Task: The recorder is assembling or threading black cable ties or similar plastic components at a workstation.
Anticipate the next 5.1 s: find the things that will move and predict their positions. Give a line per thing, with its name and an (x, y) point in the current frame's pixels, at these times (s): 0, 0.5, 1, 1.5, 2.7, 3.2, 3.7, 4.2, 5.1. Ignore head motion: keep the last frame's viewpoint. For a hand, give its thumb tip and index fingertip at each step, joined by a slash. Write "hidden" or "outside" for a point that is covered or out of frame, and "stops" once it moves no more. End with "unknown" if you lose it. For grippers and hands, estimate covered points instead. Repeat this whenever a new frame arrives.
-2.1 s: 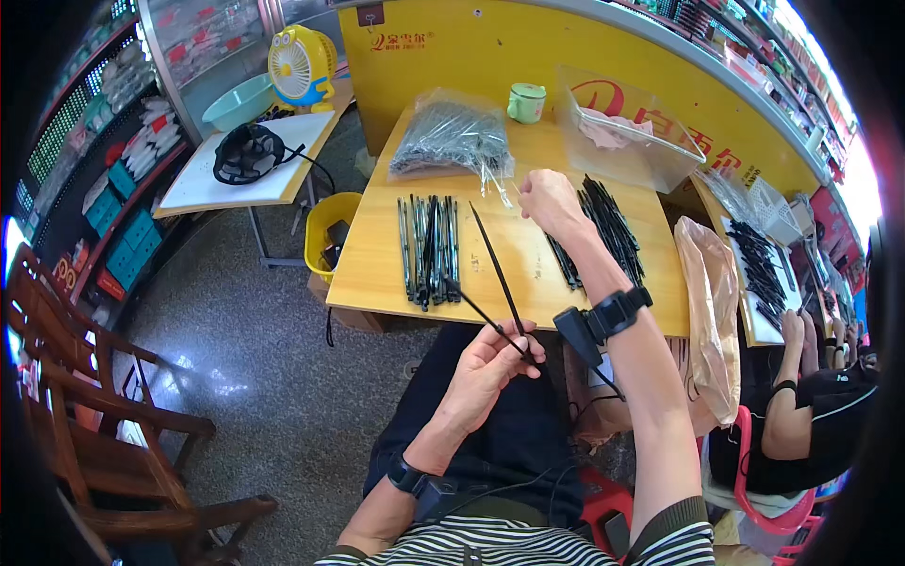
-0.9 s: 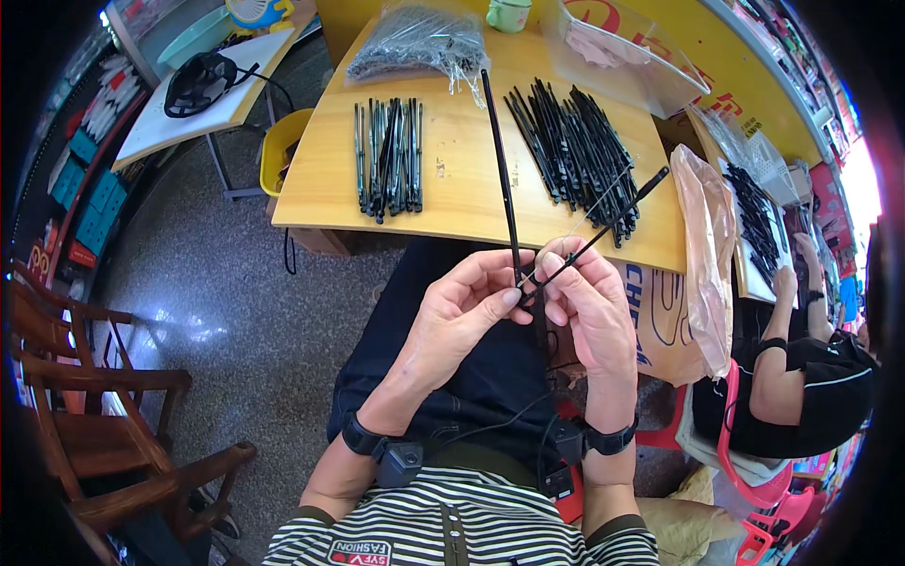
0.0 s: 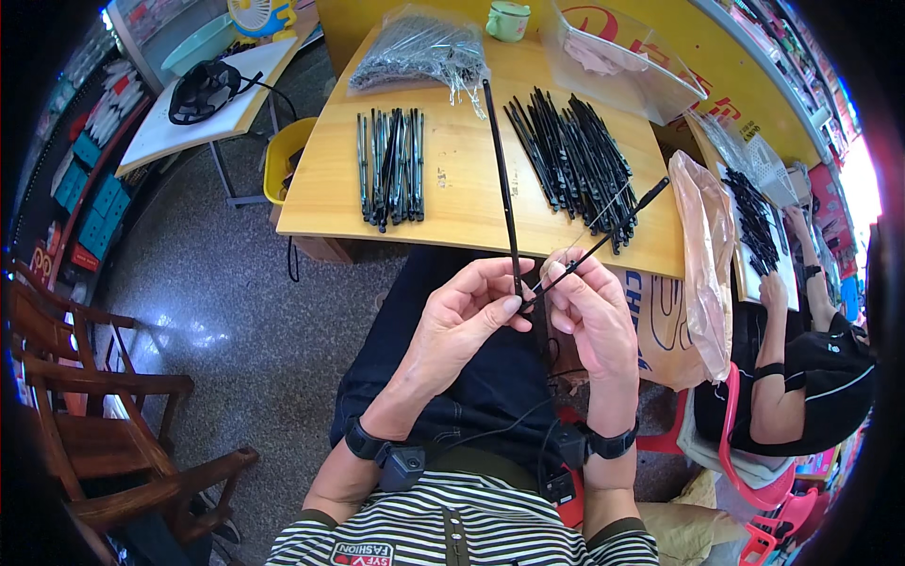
black hinged rib: (516, 269) (520, 268) (522, 267) (512, 271) (510, 272) (519, 279) (522, 277) (546, 264) (529, 244)
thin silver wire: (581, 233) (575, 236) (584, 235) (580, 242) (582, 263) (580, 268) (599, 262) (592, 249) (569, 226)
left hand: (519, 301)/(527, 263) (520, 303)/(528, 266) (523, 298)/(533, 266) (509, 295)/(513, 274) (509, 289)/(512, 297) (517, 299)/(518, 303) (521, 296)/(521, 301) (543, 287)/(545, 289) (523, 275)/(526, 271)
right hand: (560, 269)/(552, 264) (556, 273)/(550, 268) (565, 264)/(559, 264) (574, 253)/(562, 256) (707, 269)/(602, 226) (610, 254)/(594, 231) (599, 265)/(590, 236) (579, 263)/(575, 248) (543, 252)/(546, 235)

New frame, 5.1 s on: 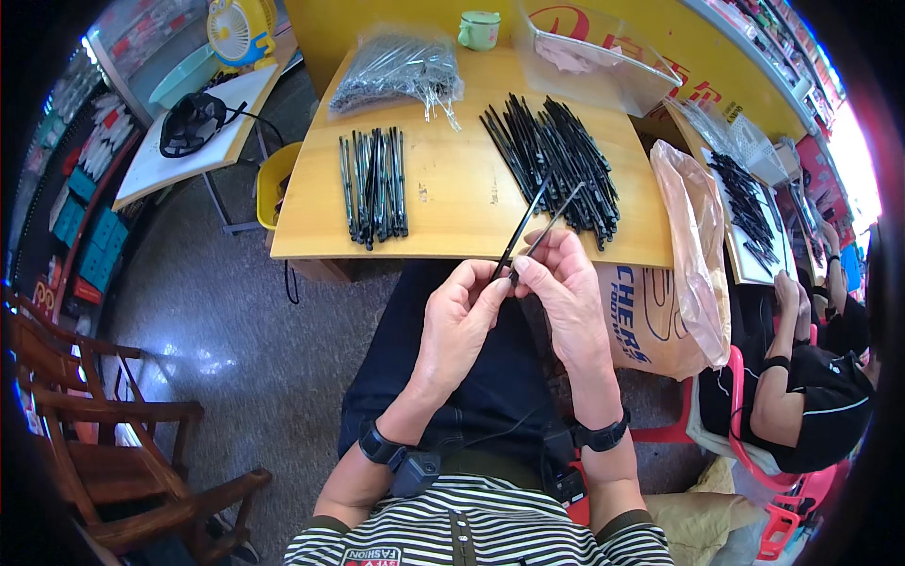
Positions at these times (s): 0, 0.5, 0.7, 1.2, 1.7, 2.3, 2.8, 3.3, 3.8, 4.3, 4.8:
black hinged rib: (511, 249) (330, 160) (327, 164) hidden hidden hidden hidden hidden hidden hidden hidden
thin silver wire: (549, 228) (330, 157) (327, 161) hidden hidden hidden hidden hidden hidden hidden hidden
black hinged rib: hidden hidden hidden hidden hidden hidden (458, 192) (404, 188) (418, 201) (433, 215) (437, 217)
left hand: (507, 280)/(511, 275) (332, 206)/(330, 190) (324, 198)/(321, 184) (391, 198)/(355, 178) (391, 207)/(361, 176) (391, 189)/(362, 162) (476, 238)/(486, 233) (432, 229)/(443, 220) unknown
right hand: (524, 256)/(527, 239) (545, 237)/(550, 222) (557, 192)/(560, 184) (536, 149)/(548, 143) (540, 163)/(544, 161) (545, 206)/(551, 192) (492, 249)/(497, 233) (443, 230)/(439, 230) (463, 122)/(470, 127) (477, 131)/(481, 123) (468, 122)/(477, 117)

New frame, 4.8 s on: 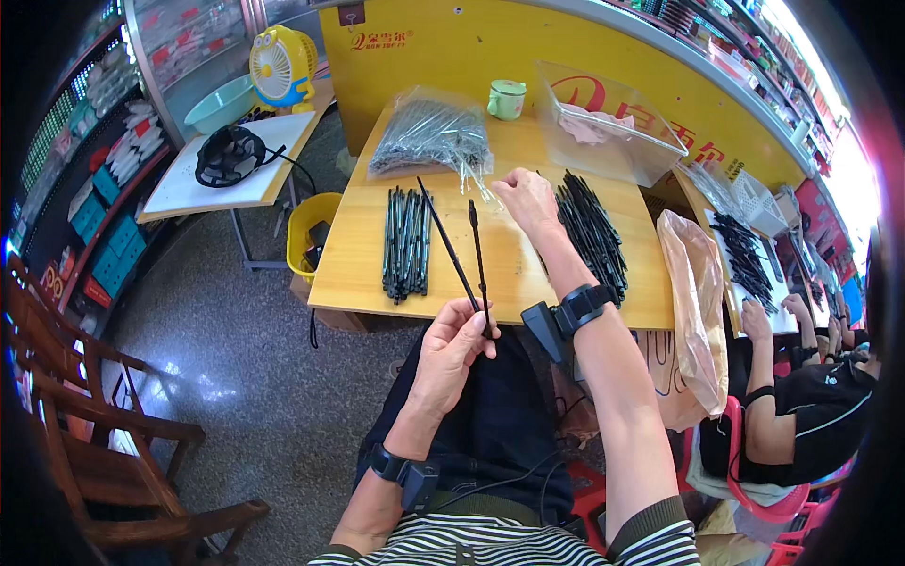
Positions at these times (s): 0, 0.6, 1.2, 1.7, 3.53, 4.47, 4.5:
black hinged rib: (470, 283) (474, 285) (516, 340) hidden (529, 345) (506, 337) (506, 337)
thin silver wire: hidden (497, 187) (576, 290) (570, 286) (554, 294) (577, 311) (577, 310)
right hand: (497, 193)/(504, 187) (521, 208)/(516, 206) (563, 316)/(558, 315) (554, 323)/(548, 324) (553, 322)/(545, 325) (604, 305)/(585, 305) (605, 304)/(585, 303)

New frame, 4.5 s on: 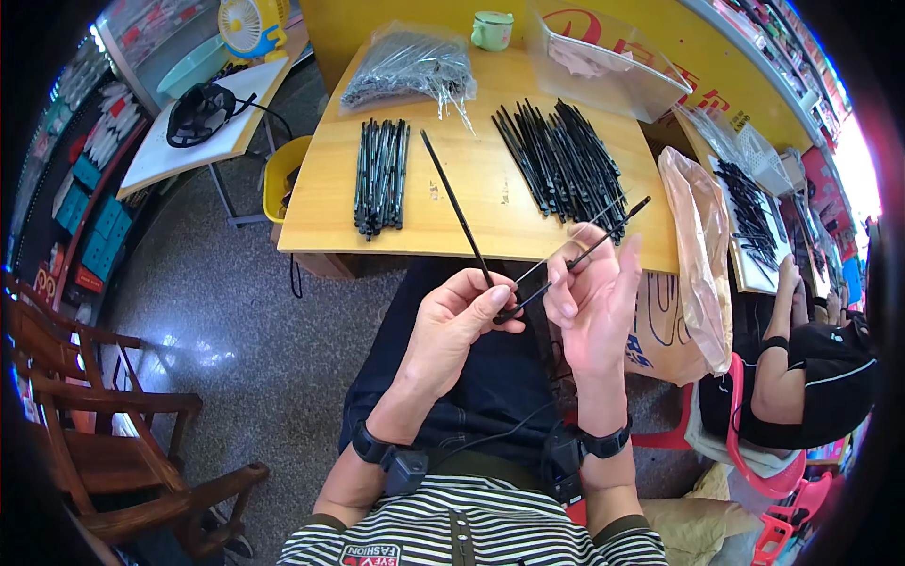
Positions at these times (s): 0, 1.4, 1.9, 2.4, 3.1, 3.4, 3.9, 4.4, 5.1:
black hinged rib: (488, 275) (527, 253) (505, 253) (507, 243) (397, 159) (346, 151) hidden hidden hidden
thin silver wire: (568, 243) (566, 234) (564, 233) (551, 228) (398, 157) (346, 148) hidden hidden hidden
black hinged rib: hidden hidden hidden hidden hidden (518, 162) (512, 162) (514, 199) (507, 223)
left hand: (500, 289)/(509, 286) (515, 284)/(507, 287) (508, 280)/(512, 277) (501, 275)/(507, 276) (389, 211)/(391, 195) (341, 183)/(338, 176) (359, 185)/(346, 170) (480, 249)/(487, 250) (507, 284)/(515, 285)
right hand: (601, 238)/(578, 235) (548, 251)/(544, 246) (536, 254)/(539, 250) (519, 257)/(530, 255) (538, 217)/(547, 211) (540, 206)/(550, 201) (532, 207)/(542, 198) (540, 247)/(549, 237) (509, 253)/(511, 257)

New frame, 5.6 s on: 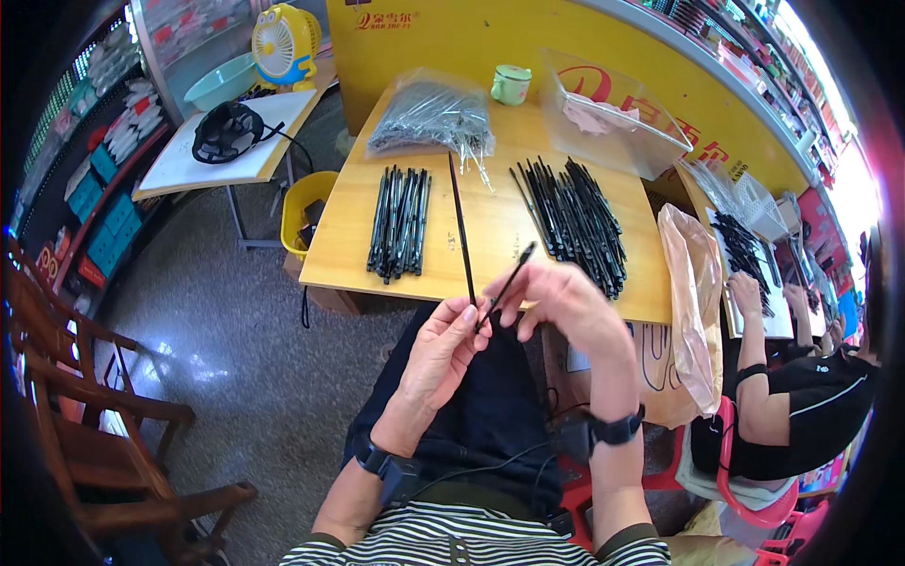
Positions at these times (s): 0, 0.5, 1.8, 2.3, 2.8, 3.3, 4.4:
black hinged rib: (471, 286) (479, 297) (494, 312) (498, 316) (501, 324) (506, 325) (495, 322)
thin silver wire: hidden (480, 164) (548, 251) (557, 269) (552, 277) (551, 281) (573, 295)
left hand: (469, 310)/(477, 304) (477, 317)/(487, 314) (489, 334)/(497, 317) (494, 338)/(502, 313) (498, 341)/(503, 316) (506, 347)/(507, 321) (499, 343)/(495, 324)
right hand: (520, 277)/(502, 297) (484, 183)/(505, 171) (537, 266)/(537, 271) (531, 307)/(526, 311) (533, 310)/(530, 313) (538, 311)/(532, 316) (543, 314)/(535, 316)

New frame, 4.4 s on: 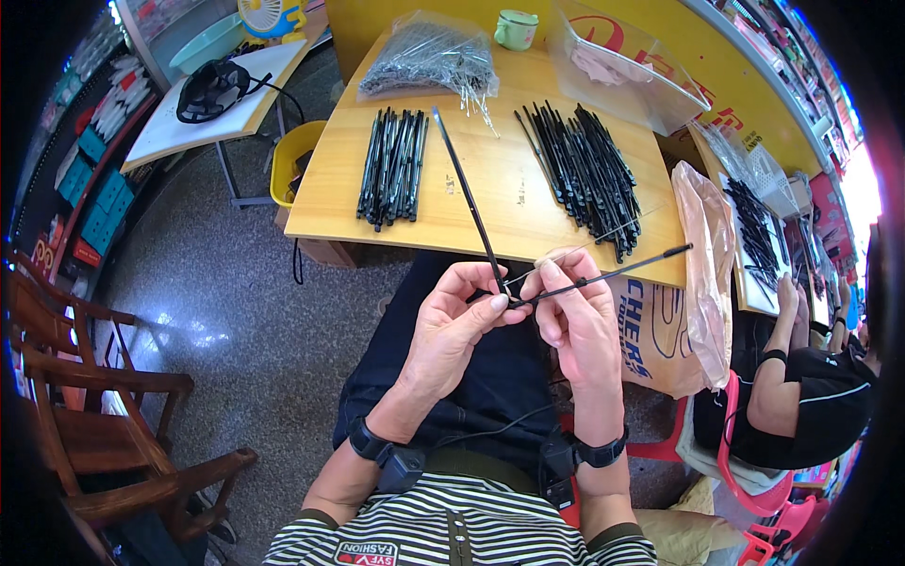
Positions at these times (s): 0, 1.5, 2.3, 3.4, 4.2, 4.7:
black hinged rib: (498, 275) (523, 256) (510, 245) (345, 134) hidden hidden
thin silver wire: (585, 248) (588, 230) (579, 222) (346, 131) hidden hidden
black hinged rib: hidden hidden hidden hidden (534, 149) (543, 176)
left hand: (502, 298)/(498, 276) (533, 276)/(530, 281) (519, 273)/(516, 269) (341, 180)/(337, 165) (358, 167)/(354, 157) (506, 243)/(519, 238)
right hand: (551, 267)/(543, 269) (584, 241)/(564, 244) (551, 254)/(545, 238) (569, 235)/(576, 225) (543, 190)/(557, 181) (550, 227)/(567, 208)

